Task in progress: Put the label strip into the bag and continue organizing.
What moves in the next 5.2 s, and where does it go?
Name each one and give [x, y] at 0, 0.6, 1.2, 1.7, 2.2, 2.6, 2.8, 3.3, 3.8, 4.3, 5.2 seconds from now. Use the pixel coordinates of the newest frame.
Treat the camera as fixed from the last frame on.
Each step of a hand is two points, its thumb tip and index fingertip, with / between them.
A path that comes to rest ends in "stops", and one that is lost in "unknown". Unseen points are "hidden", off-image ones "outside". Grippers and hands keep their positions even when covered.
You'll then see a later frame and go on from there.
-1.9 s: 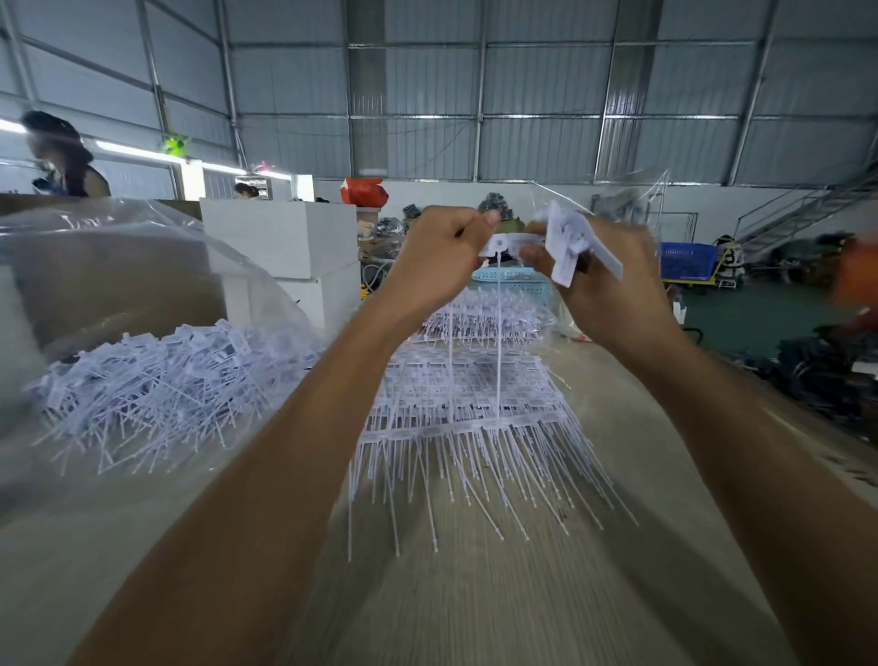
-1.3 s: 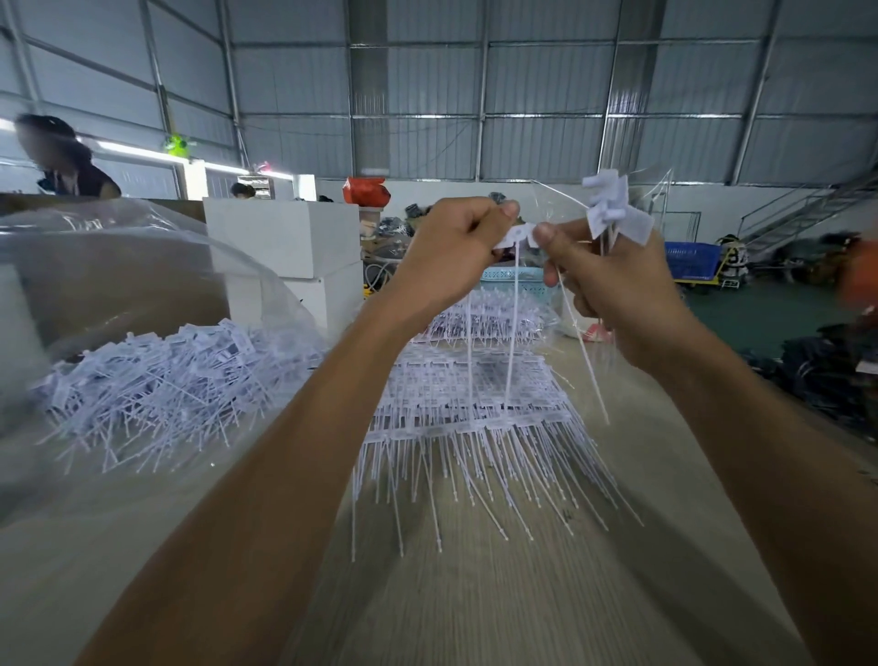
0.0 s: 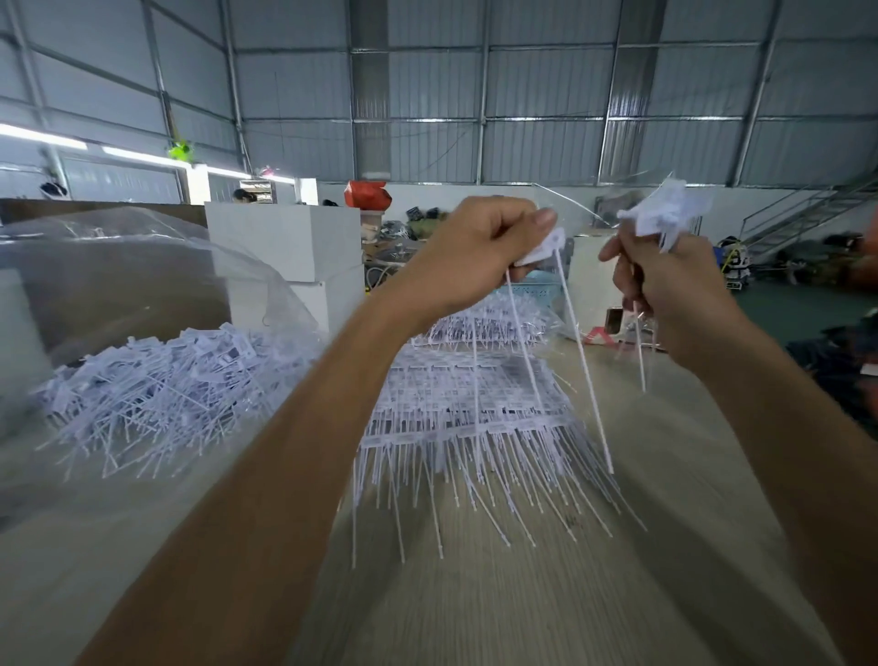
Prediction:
bunch of white label ties: [661, 220] [609, 214] [594, 224] [591, 216] [597, 216] [614, 210] [615, 209] [663, 232] [592, 213] [622, 204] [578, 235]
short white label tie strip: [528, 253] [530, 268] [511, 245] [505, 229] [512, 246] [511, 240] [502, 230] [507, 231] [510, 252] [517, 239] [493, 240]
left hand: [541, 218]/[519, 263] [532, 254]/[510, 232] [507, 212]/[485, 260] [505, 208]/[481, 252] [507, 217]/[488, 269] [506, 211]/[482, 266] [500, 205]/[478, 254] [514, 204]/[500, 261] [514, 218]/[515, 254] [507, 212]/[497, 254] [486, 216]/[480, 250]
right hand: [627, 223]/[608, 255] [551, 242]/[542, 265] [529, 250]/[531, 282] [535, 229]/[526, 263] [530, 237]/[518, 282] [548, 225]/[526, 264] [552, 222]/[532, 257] [628, 227]/[604, 264] [523, 240]/[528, 261] [551, 232]/[545, 249] [547, 249]/[551, 260]

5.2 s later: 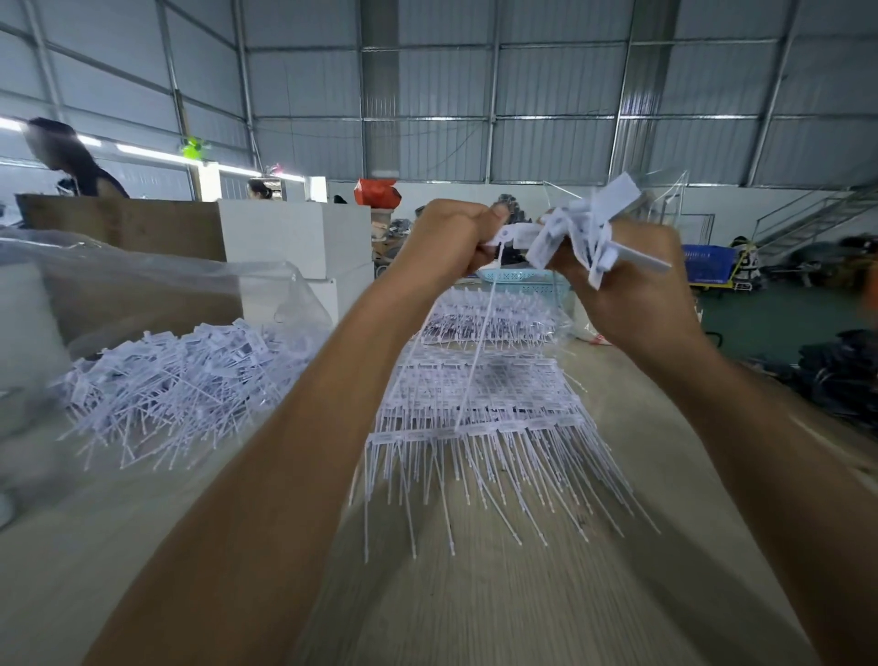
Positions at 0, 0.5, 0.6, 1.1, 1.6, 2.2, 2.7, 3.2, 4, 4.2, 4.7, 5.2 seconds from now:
bunch of white label ties: [593, 233] [608, 218] [609, 220] [586, 225] [566, 254] [607, 248] [606, 241] [618, 233] [576, 252] [555, 279] [550, 288] [571, 285]
short white label tie strip: [506, 238] [516, 230] [514, 229] [526, 252] [527, 282] [541, 289] [517, 277] [521, 260] [500, 245] [496, 255] [498, 257] [504, 261]
left hand: [499, 213]/[493, 248] [511, 206]/[503, 248] [511, 204]/[508, 243] [536, 223]/[522, 269] [531, 265]/[510, 294] [541, 289]/[549, 285] [533, 280]/[518, 275] [534, 259]/[517, 264] [498, 211]/[475, 247] [500, 224]/[497, 252] [504, 235]/[489, 263] [515, 235]/[503, 268]
right hand: [560, 248]/[564, 259] [552, 229]/[539, 262] [554, 228]/[551, 281] [576, 246]/[564, 276] [601, 263]/[591, 275] [566, 243]/[557, 290] [538, 264]/[542, 278] [544, 265]/[543, 267] [550, 266]/[540, 287] [589, 276]/[566, 289] [584, 275]/[570, 300] [591, 283]/[561, 279]

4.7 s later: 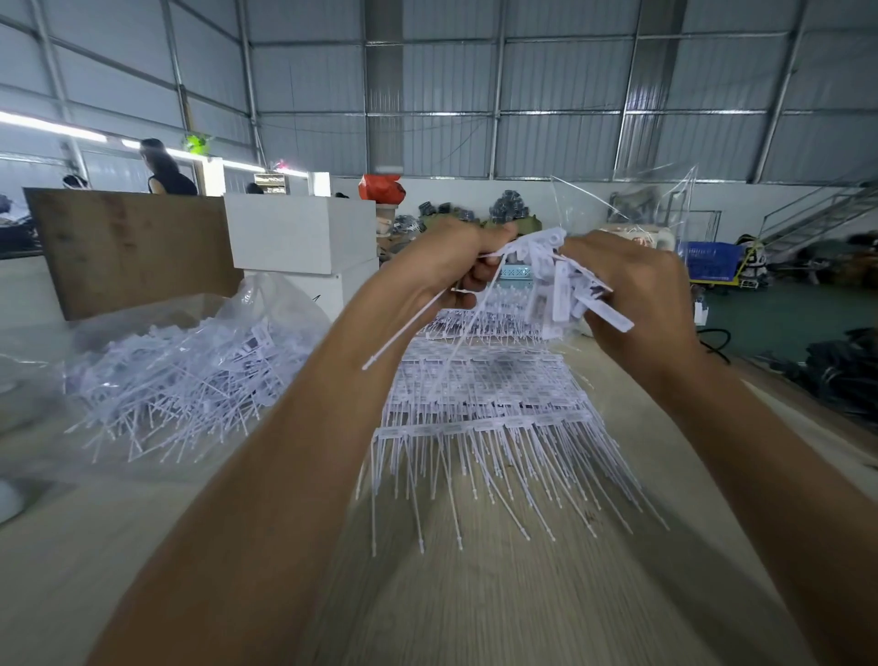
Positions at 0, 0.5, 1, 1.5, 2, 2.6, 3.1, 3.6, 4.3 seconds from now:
bunch of white label ties: [562, 282] [582, 279] [590, 259] [645, 277] [618, 245] [615, 237] [617, 236] [578, 265] [594, 248]
short white label tie strip: [509, 250] [515, 254] [534, 269] [533, 272] [533, 274] [539, 257] [541, 257] [519, 263] [514, 308]
left hand: [515, 228]/[500, 256] [526, 227]/[514, 262] [543, 247]/[529, 277] [522, 274]/[534, 281] [519, 283]/[535, 277] [529, 243]/[526, 259] [530, 234]/[528, 262] [511, 250]/[510, 279] [529, 290]/[522, 322]
right hand: [597, 268]/[583, 294] [603, 277]/[572, 272] [577, 265]/[567, 278] [619, 282]/[607, 308] [555, 264]/[560, 280] [552, 263]/[569, 285] [556, 264]/[566, 283] [564, 276]/[554, 272] [568, 269]/[569, 287]

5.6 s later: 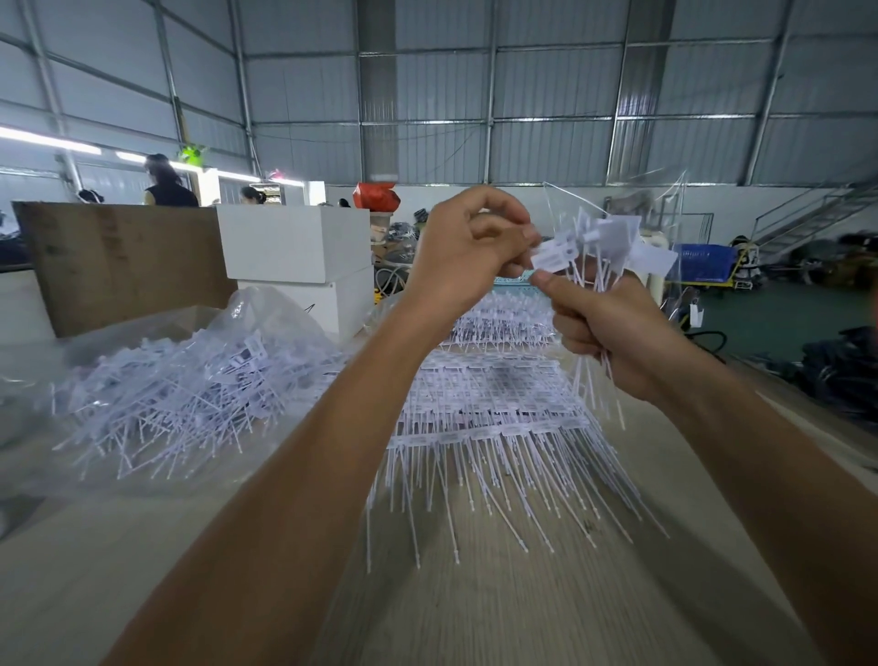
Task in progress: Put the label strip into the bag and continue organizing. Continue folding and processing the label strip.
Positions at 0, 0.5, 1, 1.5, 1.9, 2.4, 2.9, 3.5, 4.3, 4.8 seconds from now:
bunch of white label ties: [604, 254] [643, 249] [625, 262] [381, 275] [246, 405] [118, 356] [189, 414] [214, 399] [172, 440] [265, 395]
left hand: [529, 232]/[519, 225] [597, 321]/[595, 339] [583, 325]/[597, 333] [358, 314]/[364, 347] [207, 410]/[197, 445] [53, 408]/[75, 402] [140, 435]/[149, 454] [178, 422]/[186, 437] [116, 458]/[115, 476] [231, 428]/[231, 431]
right hand: [535, 280]/[558, 293] [605, 222]/[558, 248] [582, 234]/[543, 275] [514, 422]/[515, 396] [514, 425]/[514, 401] stops

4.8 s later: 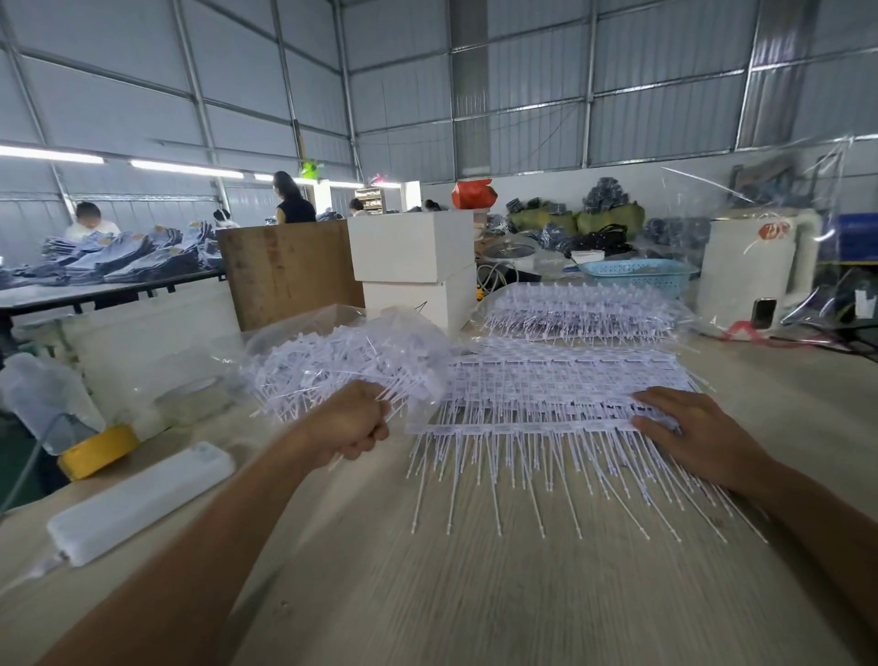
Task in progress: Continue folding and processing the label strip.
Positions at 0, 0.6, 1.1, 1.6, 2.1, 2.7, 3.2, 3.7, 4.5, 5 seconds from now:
bunch of white label ties: [405, 382] [397, 370] [400, 368] [362, 356] hidden hidden hidden hidden hidden hidden
clear plastic bag of label ties: [340, 368] [340, 368] [340, 368] [323, 360] [317, 359] [335, 373] [342, 377] stops
left hand: [379, 408]/[382, 411] [379, 391]/[388, 383] [393, 400]/[402, 393] [358, 392]/[362, 375] [390, 332]/[389, 332] [326, 289]/[347, 281] [527, 404]/[509, 388] [459, 368]/[449, 372] [451, 388]/[452, 408] [497, 357]/[486, 352]
right hand: [636, 422]/[635, 399] [636, 418]/[633, 397] [432, 340]/[423, 316] [414, 254]/[411, 261] [404, 268]/[393, 276] [673, 378]/[652, 375] [705, 415]/[708, 414] [724, 419]/[720, 422] [747, 396]/[733, 407] [677, 366]/[687, 375]

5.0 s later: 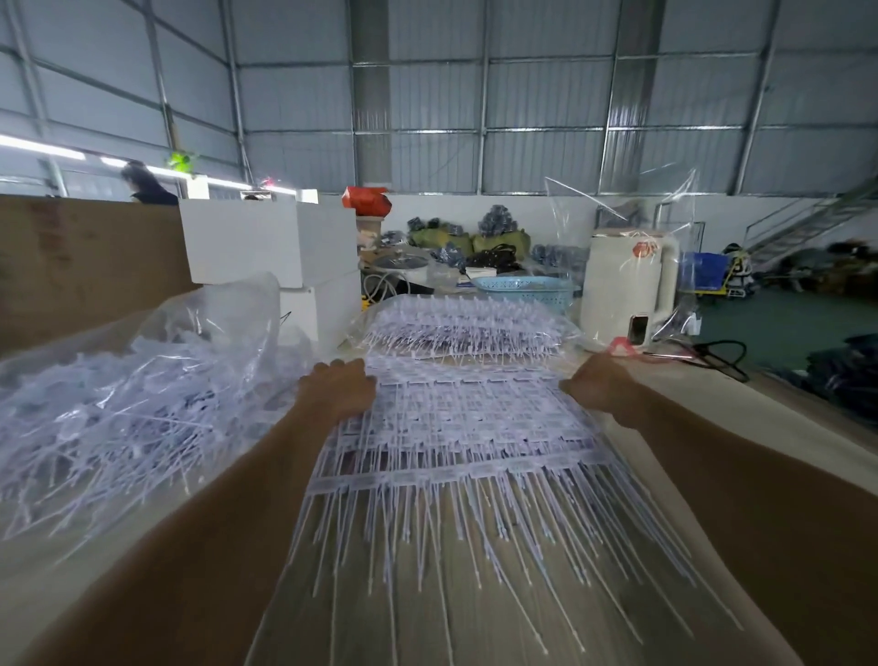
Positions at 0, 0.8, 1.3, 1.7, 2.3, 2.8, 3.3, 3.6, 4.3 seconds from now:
long white label tie strip: [466, 378] [486, 327] [507, 244] [490, 309] [485, 188] [492, 403] [464, 361] [457, 318] [398, 278]
long white label tie strip: [466, 383] [486, 335] [507, 251] [505, 349] [485, 205] [483, 415] hidden hidden hidden
left hand: [368, 379]/[357, 374] [371, 319]/[372, 321] [357, 233]/[364, 231] [374, 340]/[386, 340] [362, 207]/[385, 195] [363, 398]/[388, 399] [469, 300]/[457, 280] [489, 238]/[506, 246] [560, 211]/[562, 231]
right hand: [565, 385]/[575, 394] [593, 328]/[589, 333] [649, 255]/[640, 261] [644, 356]/[629, 388] [655, 321]/[637, 320] [655, 398]/[626, 420] [603, 315]/[584, 312] [639, 226]/[610, 222] [630, 196]/[623, 181]

